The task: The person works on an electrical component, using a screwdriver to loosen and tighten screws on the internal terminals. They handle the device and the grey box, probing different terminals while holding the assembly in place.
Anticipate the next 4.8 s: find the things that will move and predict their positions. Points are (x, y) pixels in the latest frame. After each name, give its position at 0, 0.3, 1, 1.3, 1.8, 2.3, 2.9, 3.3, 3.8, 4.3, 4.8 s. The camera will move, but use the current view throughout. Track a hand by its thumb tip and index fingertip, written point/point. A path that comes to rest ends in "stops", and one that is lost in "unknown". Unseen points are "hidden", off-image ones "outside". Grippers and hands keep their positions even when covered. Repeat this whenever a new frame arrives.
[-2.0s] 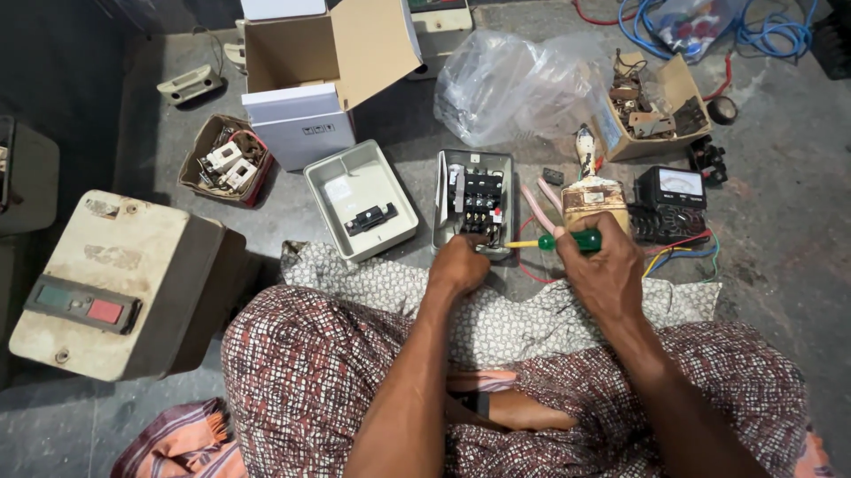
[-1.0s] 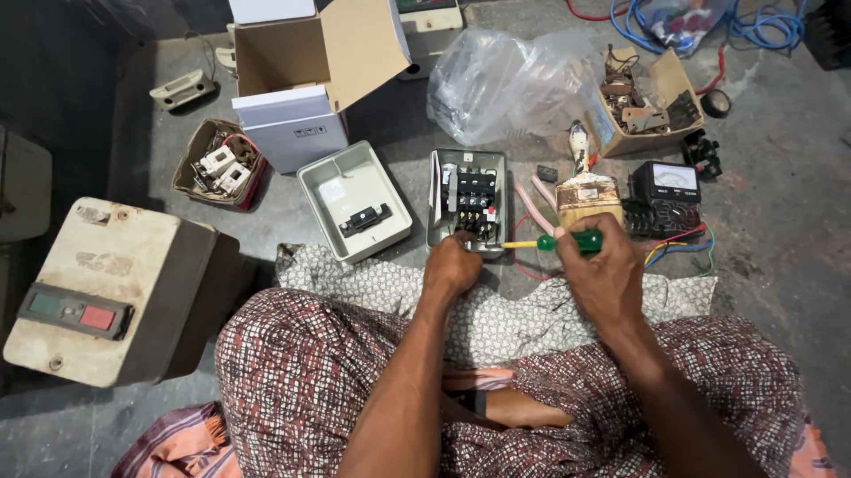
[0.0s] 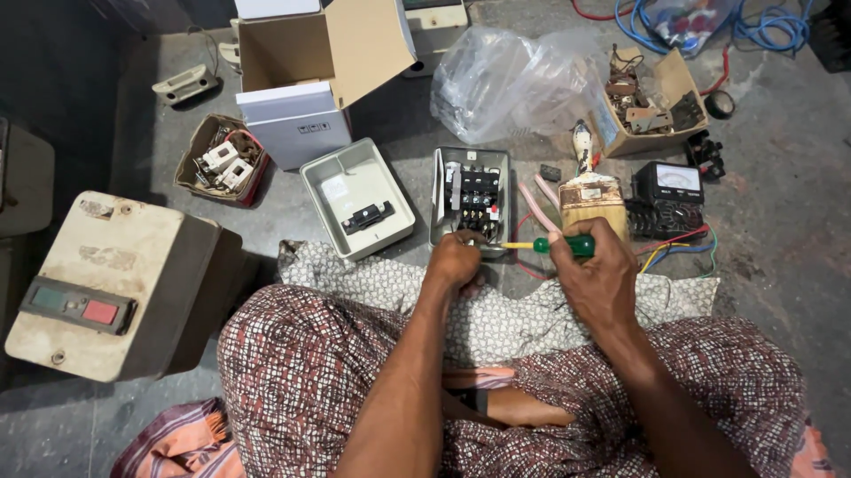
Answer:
left hand: (469, 256)/(485, 239) (472, 253)/(486, 240) (469, 251)/(483, 240) (475, 245)/(486, 240) (472, 245)/(485, 239) (474, 241)/(491, 251) (476, 245)/(492, 255) (472, 246)/(488, 255) (466, 230)/(474, 237) (464, 235)/(474, 237) (470, 230)/(477, 238)
right hand: (555, 237)/(569, 237) (553, 238)/(566, 238) (563, 234)/(572, 237) (560, 236)/(568, 237) (554, 238)/(567, 236) (539, 242)/(553, 242) (544, 242)/(558, 242) (545, 241)/(560, 241) stops

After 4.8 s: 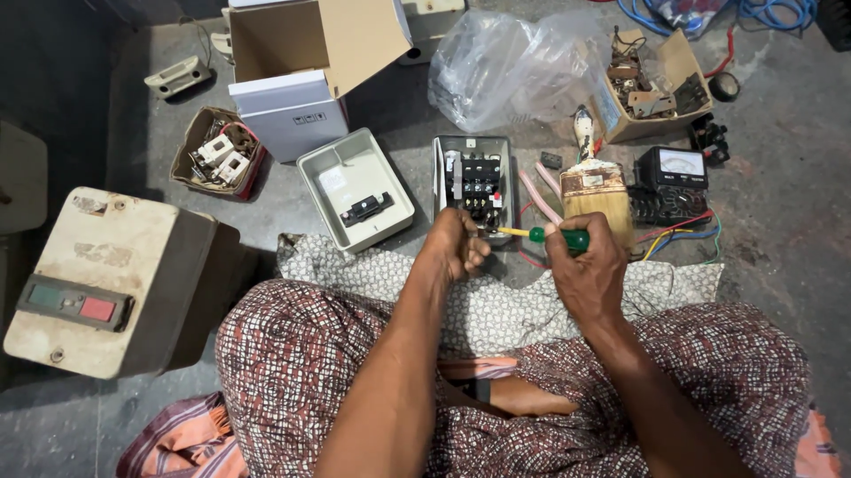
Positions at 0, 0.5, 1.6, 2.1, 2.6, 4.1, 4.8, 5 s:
screwdriver with green handle and yellow shaft: (536, 235) (537, 235) (540, 236) (542, 238) (550, 236) stops
left hand: (469, 221)/(475, 229) (463, 219)/(472, 226) (468, 222)/(479, 229) (471, 214)/(484, 228) (468, 215)/(483, 226) (471, 212)/(494, 233) (470, 206)/(493, 231) (468, 203)/(492, 230)
right hand: (550, 229)/(566, 229) (551, 228)/(568, 230) (558, 231)/(573, 233) (559, 231)/(574, 236) (573, 228)/(585, 235) (584, 228)/(591, 236) (573, 227)/(586, 235) (571, 228)/(584, 236)

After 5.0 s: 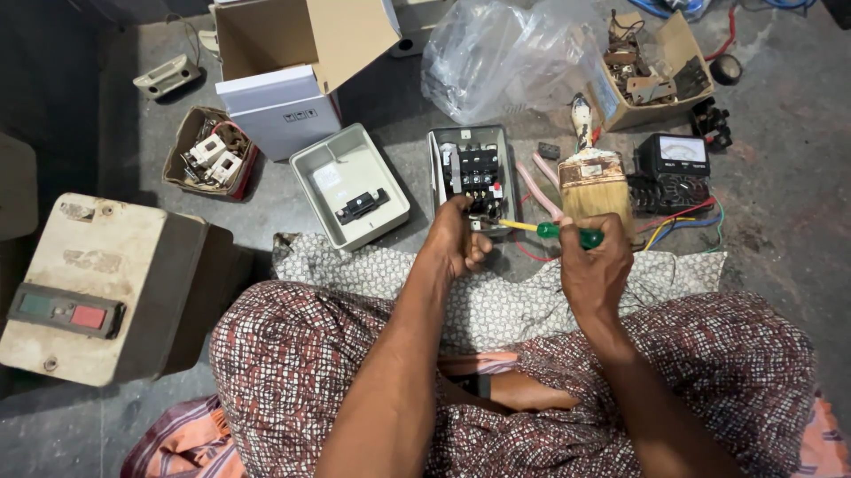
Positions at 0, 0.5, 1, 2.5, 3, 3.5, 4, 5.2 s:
screwdriver with green handle and yellow shaft: (545, 230) (544, 229) (542, 228) (532, 224) (517, 226) (511, 225) (507, 226) (502, 219)
right hand: (568, 221)/(581, 229) (565, 222)/(578, 229) (563, 223)/(577, 226) (542, 231)/(556, 225) (523, 246)/(530, 234) (518, 245)/(522, 219) (507, 240)/(515, 222) (511, 233)/(498, 210)

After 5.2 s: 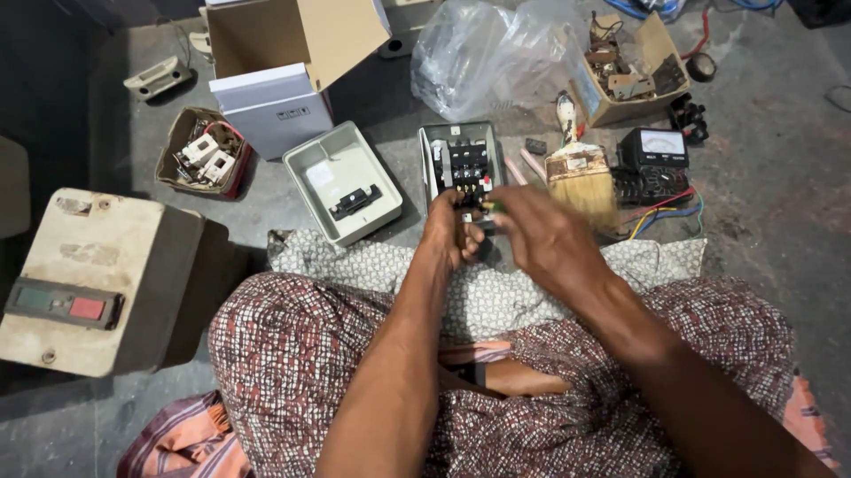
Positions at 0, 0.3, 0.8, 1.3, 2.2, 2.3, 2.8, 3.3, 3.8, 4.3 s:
left hand: (455, 194)/(478, 214) (456, 192)/(478, 215) (456, 196)/(479, 217) (451, 194)/(476, 216) (449, 194)/(480, 216) (449, 195)/(480, 215) (450, 198)/(479, 216) (468, 205)/(480, 228) (463, 222)/(468, 203) (444, 214)/(418, 212)
right hand: (503, 221)/(491, 199) (505, 222)/(494, 201) (506, 217)/(503, 199) (513, 221)/(502, 194) (504, 223)/(513, 209) (514, 230)/(521, 213) (533, 228)/(538, 230) (520, 229)/(535, 230) (515, 216)/(522, 197) (485, 153)/(498, 186)

